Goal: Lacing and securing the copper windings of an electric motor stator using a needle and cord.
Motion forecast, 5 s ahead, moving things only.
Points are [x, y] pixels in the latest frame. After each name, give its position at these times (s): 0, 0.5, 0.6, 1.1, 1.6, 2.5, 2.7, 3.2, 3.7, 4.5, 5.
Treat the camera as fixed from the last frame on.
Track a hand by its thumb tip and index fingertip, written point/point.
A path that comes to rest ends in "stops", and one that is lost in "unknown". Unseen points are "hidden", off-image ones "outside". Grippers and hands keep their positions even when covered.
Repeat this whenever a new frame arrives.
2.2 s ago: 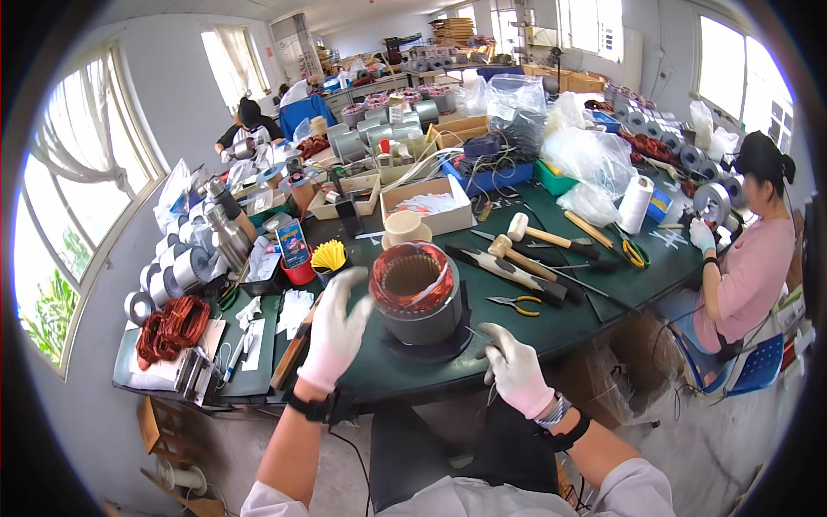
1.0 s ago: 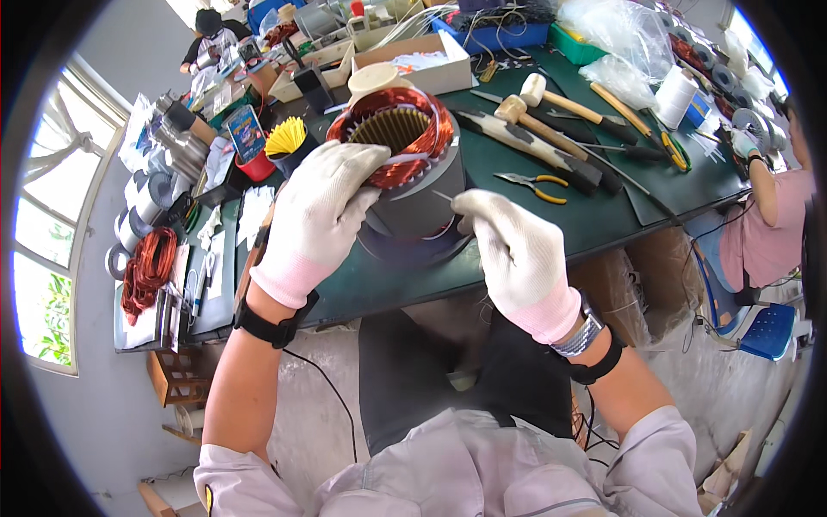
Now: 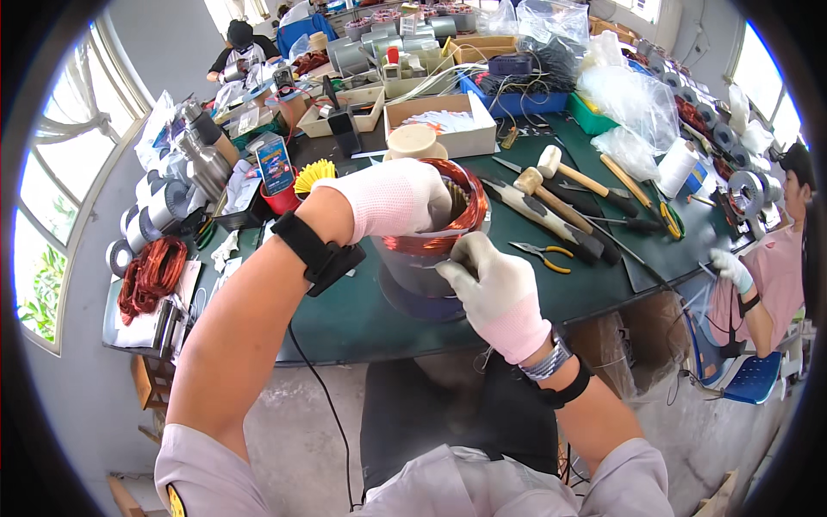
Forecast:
white lacing cord: [485, 358] [434, 245] [449, 267] [434, 379] [408, 379] [433, 343] [449, 314] [451, 319] [418, 302] [444, 288] [457, 302]
left hand: [422, 226]/[435, 224] [349, 266]/[356, 258] [381, 356]/[384, 337] [392, 299]/[410, 289] [396, 425]/[395, 410] [439, 407]/[436, 404] [457, 423]/[458, 412] [457, 410]/[458, 403] [390, 305]/[415, 295] [428, 312]/[436, 302] [445, 378]/[448, 367]
right hand: [444, 267]/[459, 257] [433, 336]/[428, 269] [422, 354]/[413, 298] [496, 424]/[483, 424] [596, 380]/[588, 362] [521, 411]/[496, 356] [441, 391]/[434, 352] [461, 369]/[450, 337] [450, 400]/[443, 383] [463, 370]/[457, 356] [479, 379]/[475, 369]

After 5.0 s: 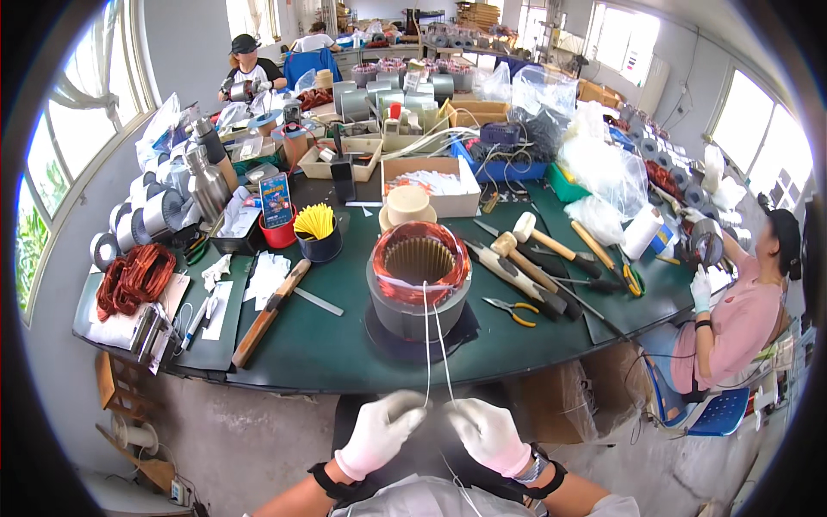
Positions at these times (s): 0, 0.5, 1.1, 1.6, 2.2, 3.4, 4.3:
white lacing cord: [434, 349] [418, 341] [421, 327] [425, 330] [430, 337] [430, 358] [437, 367]
left hand: [420, 414]/[423, 405] [412, 368]/[419, 376] [411, 362]/[415, 363] [418, 368]/[425, 366] [426, 378]/[431, 374] [426, 404]/[433, 407] [391, 383]/[400, 364]
right hand: [451, 416]/[447, 407] [424, 443]/[419, 431] [453, 384]/[442, 374] [432, 373]/[433, 362] [442, 372]/[434, 377] [427, 431]/[435, 429] [457, 445]/[441, 439]

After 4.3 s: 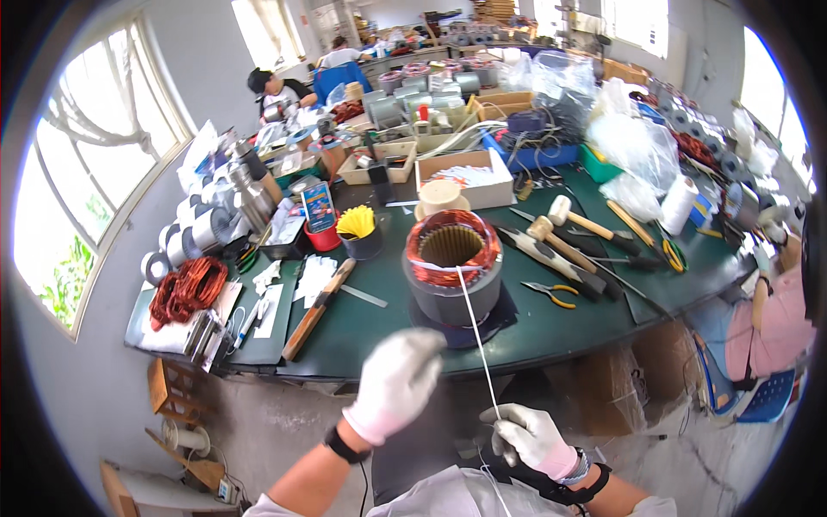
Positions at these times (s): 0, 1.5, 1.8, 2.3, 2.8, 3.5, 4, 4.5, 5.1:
white lacing cord: [481, 349] [490, 312] [490, 312] [490, 312] [490, 312] [490, 312] [469, 281] [473, 296] [520, 340]
left hand: [432, 362]/[440, 343] [315, 200]/[304, 192] [332, 205]/[302, 202] [345, 208]/[331, 188] [450, 299]/[462, 268] [449, 293]/[463, 270] [463, 290]/[469, 267] [467, 296]/[465, 274] [455, 294]/[461, 269]
right hand: [498, 426]/[484, 421] [540, 331]/[544, 315] [534, 340]/[536, 325] [524, 326]/[527, 309] [479, 292]/[471, 262] [495, 309]/[495, 290] [508, 258]/[489, 271] [504, 274]/[488, 303] [564, 440]/[565, 404]

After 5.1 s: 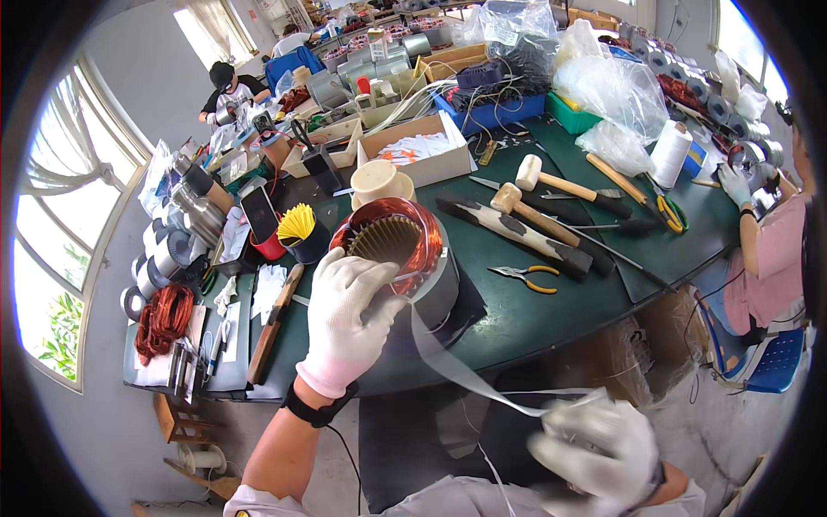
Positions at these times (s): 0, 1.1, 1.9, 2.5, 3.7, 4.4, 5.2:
motor stator with copper windings: [394, 258] [406, 256] [400, 256] [388, 259] [385, 250] [429, 287] [395, 252]
white lacing cord: [465, 377] [449, 328] [441, 320] [450, 319] [503, 353] [442, 284] [433, 280]
metal lacing needle: hidden [409, 256] [432, 278] hidden hidden hidden hidden
left hand: [401, 299]/[400, 271] [409, 307]/[398, 244] [420, 297]/[418, 277] [419, 300]/[413, 283] [429, 300]/[416, 275] [432, 326]/[438, 304] [430, 314]/[419, 278]
right hand: [527, 495]/[528, 460] [448, 302]/[452, 272] [484, 300]/[470, 281] [630, 435]/[629, 430] [621, 351]/[616, 332] [453, 234]/[425, 264] [457, 292]/[465, 316]

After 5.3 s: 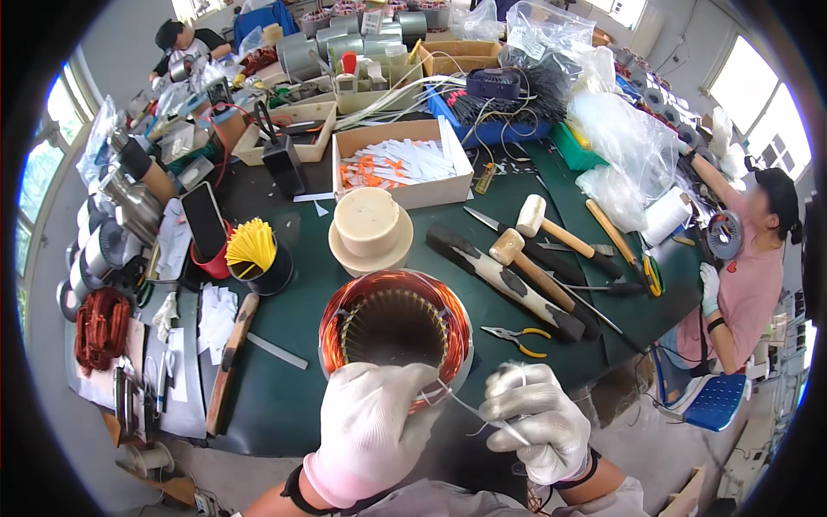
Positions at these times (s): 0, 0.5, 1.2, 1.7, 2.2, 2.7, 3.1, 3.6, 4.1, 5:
motor stator with copper windings: [395, 339] [398, 346] [436, 368] [410, 346] [409, 360] [409, 356] [404, 352] [406, 359] stops
white lacing cord: [472, 408] [462, 406] [465, 389] [477, 427] [447, 452] [410, 410] [482, 475] [446, 406] [479, 483] [490, 360]
metal lacing needle: hidden hidden [609, 372] [557, 447] [486, 423] [425, 396] [419, 394] hidden hidden hidden
left hand: [429, 410]/[433, 379] [429, 420]/[431, 392] [459, 460]/[464, 446] [443, 436]/[437, 399] [402, 407]/[407, 389] [408, 399]/[420, 368] [402, 400]/[405, 352] [401, 393]/[411, 334] [414, 389]/[427, 359] [385, 369]/[397, 335]
right hand: [515, 446]/[489, 437] [519, 451]/[508, 455] [585, 381]/[573, 414] [517, 457]/[505, 458] [491, 449]/[491, 427] [446, 414]/[438, 400] [429, 418]/[446, 402] [477, 411]/[474, 403] [544, 456]/[534, 435] [647, 465]/[645, 466]

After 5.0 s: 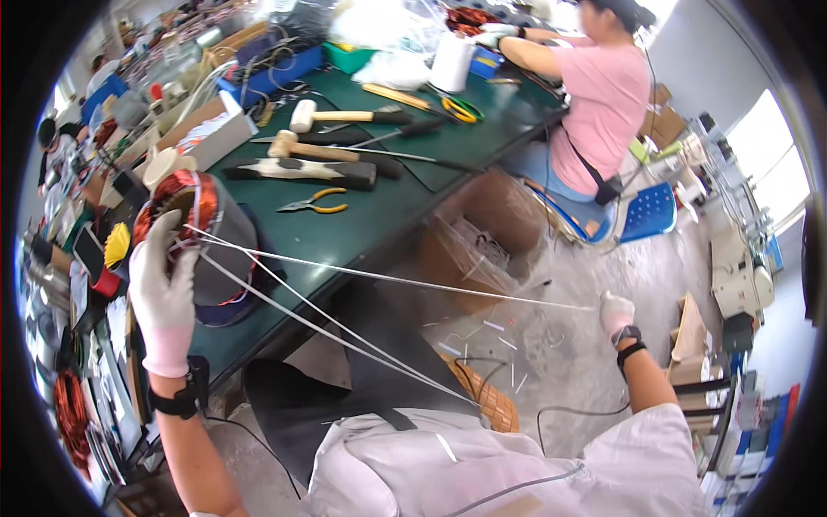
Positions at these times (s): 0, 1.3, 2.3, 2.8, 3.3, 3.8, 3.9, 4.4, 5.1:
motor stator with copper windings: [196, 235] [197, 242] [199, 233] [192, 232] [203, 218] [193, 233] [185, 240] [200, 224] [191, 230]
white lacing cord: [375, 275] [343, 314] [360, 283] [270, 271] [380, 275] [311, 265] [255, 261] [235, 271] [247, 313]
left hand: [187, 252]/[175, 211] [188, 247]/[175, 211] [189, 260]/[174, 219] [205, 262]/[191, 225] [226, 257]/[212, 215] [220, 264]/[204, 228] [215, 267]/[199, 235] [228, 271]/[216, 243] [203, 266]/[192, 248]
right hand: [607, 302]/[607, 305] [631, 305]/[624, 299] [552, 316]/[550, 314] [491, 274]/[483, 267] [546, 322]/[543, 313] [373, 247]/[354, 232] [279, 276]/[266, 276] [233, 218]/[227, 250] [295, 373]/[263, 334]

